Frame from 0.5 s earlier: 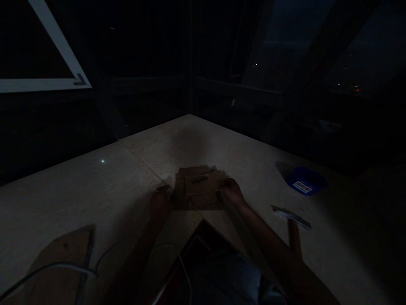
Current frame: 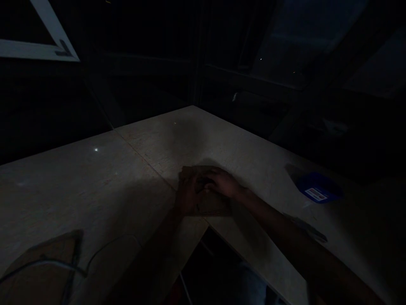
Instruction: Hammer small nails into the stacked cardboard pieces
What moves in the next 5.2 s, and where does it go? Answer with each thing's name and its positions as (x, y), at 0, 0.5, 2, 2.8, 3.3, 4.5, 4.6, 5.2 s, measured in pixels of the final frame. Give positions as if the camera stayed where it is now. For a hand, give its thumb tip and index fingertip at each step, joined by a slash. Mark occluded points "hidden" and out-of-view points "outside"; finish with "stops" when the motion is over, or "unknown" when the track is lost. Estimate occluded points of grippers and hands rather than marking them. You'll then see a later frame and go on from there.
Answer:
bunch of small dark nails: (204, 180) (206, 180) (207, 178) (221, 167) (218, 164) (220, 166) stops
left hand: (206, 190)/(200, 173) (207, 191)/(203, 176) (206, 190)/(205, 178) (206, 190)/(204, 178) (205, 190)/(203, 178) (206, 190)/(203, 177) (207, 190)/(203, 178) (203, 189)/(192, 167)
right hand: (205, 187)/(201, 180) (211, 185)/(205, 184) (211, 181)/(205, 182) (220, 163)/(220, 164) (202, 184)/(202, 181) (224, 161)/(222, 164) (220, 160)/(216, 163) (201, 186)/(194, 189)

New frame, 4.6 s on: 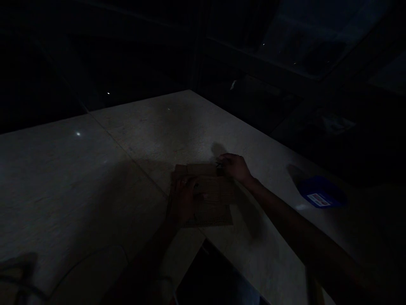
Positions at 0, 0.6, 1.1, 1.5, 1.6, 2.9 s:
large cardboard sheet: (202, 205) (202, 205) (202, 205) (201, 203) (202, 203) (264, 248)
small plain cardboard piece: (213, 190) (213, 190) (213, 190) (213, 189) (213, 189) (283, 243)
left hand: (205, 194)/(200, 179) (200, 192)/(188, 166) (202, 193)/(195, 174) (200, 194)/(192, 174) (200, 193)/(192, 174) (258, 229)/(253, 210)
right hand: (221, 158)/(216, 161) (198, 190)/(189, 192) (224, 162)/(224, 162) (228, 161)/(227, 162) (233, 162)/(231, 163) (314, 273)/(309, 266)

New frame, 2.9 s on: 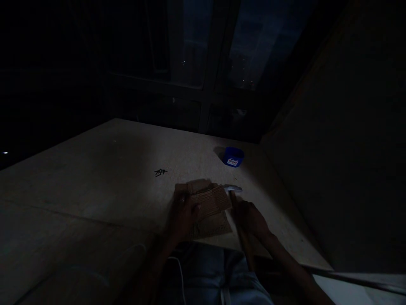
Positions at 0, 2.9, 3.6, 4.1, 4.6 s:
large cardboard sheet: (203, 215) (224, 203) stops
small plain cardboard piece: (210, 203) (228, 195) (253, 179) (260, 189) (263, 195)
small cardboard piece with white label: hidden hidden (245, 183) (239, 198) (220, 198)
hammer with wooden handle: (239, 213) hidden hidden (138, 206) (138, 206)
right hand: (239, 210)/(238, 208) (230, 216)/(231, 197) (255, 197)/(252, 199) (255, 199)/(247, 203) (259, 202)/(251, 203)

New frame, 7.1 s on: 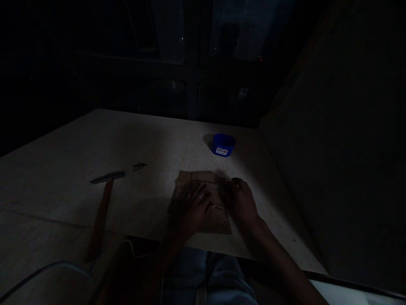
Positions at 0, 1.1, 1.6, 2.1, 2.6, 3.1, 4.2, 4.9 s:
small plain cardboard piece: (225, 201) (225, 201) (225, 201) (225, 201) (225, 201) hidden (203, 203) (149, 184)
small cardboard piece with white label: (209, 197) (208, 198) (204, 179) (203, 194) (206, 207) (208, 216) (262, 222) (211, 196)
left hand: (213, 206)/(214, 195) (193, 188)/(191, 185) (185, 184)/(185, 184) (190, 198)/(184, 191) (203, 207)/(193, 191) (197, 214)/(199, 192) (212, 202)/(210, 200) (139, 205)/(138, 203)
right hand: (225, 192)/(225, 185) (229, 185)/(233, 188) (234, 187)/(237, 188) (229, 211)/(221, 208) (212, 238)/(201, 229) (231, 201)/(231, 182) (288, 223)/(284, 215) (229, 196)/(232, 195)

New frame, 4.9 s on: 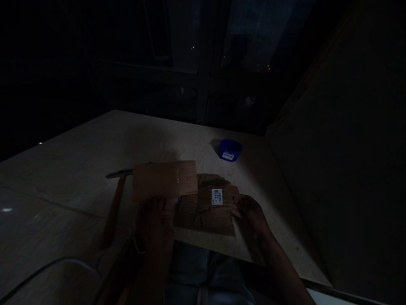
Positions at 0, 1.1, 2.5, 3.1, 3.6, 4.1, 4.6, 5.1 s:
small plain cardboard piece: (165, 180) (211, 198) (210, 195) (217, 192) stops
hammer with wooden handle: (115, 202) (115, 202) (115, 202) (117, 196) (119, 196) (180, 194) (238, 197) (256, 203)
left hand: (152, 199)/(151, 197) (199, 204)/(190, 193) (210, 218)/(209, 199) (117, 203)/(124, 206) (118, 203)/(118, 207) (176, 217)/(178, 205) (204, 219)/(192, 198) (214, 206)/(204, 188)
right hand: (234, 198)/(236, 198) (228, 196)/(231, 192) (220, 210)/(217, 194) (211, 223)/(207, 204) (194, 228)/(190, 214) (167, 208)/(169, 211) (229, 188)/(232, 198) (248, 197)/(246, 199)

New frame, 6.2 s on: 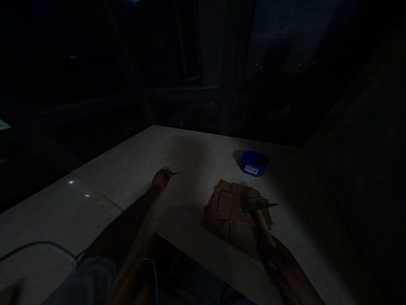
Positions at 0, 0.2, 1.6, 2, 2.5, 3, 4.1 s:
hammer with wooden handle: (269, 240) (273, 243) (285, 251) stops
single small nail: hidden hidden (249, 206) (250, 203) (253, 208) (241, 193) (253, 210)
left hand: (171, 175)/(173, 176) (170, 177)/(171, 177) (248, 206)/(250, 206) (249, 200)/(250, 201) (251, 208)/(256, 208) (240, 187)/(239, 188) (249, 209)/(255, 210)
right hand: (262, 240)/(258, 238) (265, 240)/(262, 243) (273, 244)/(270, 244) stops

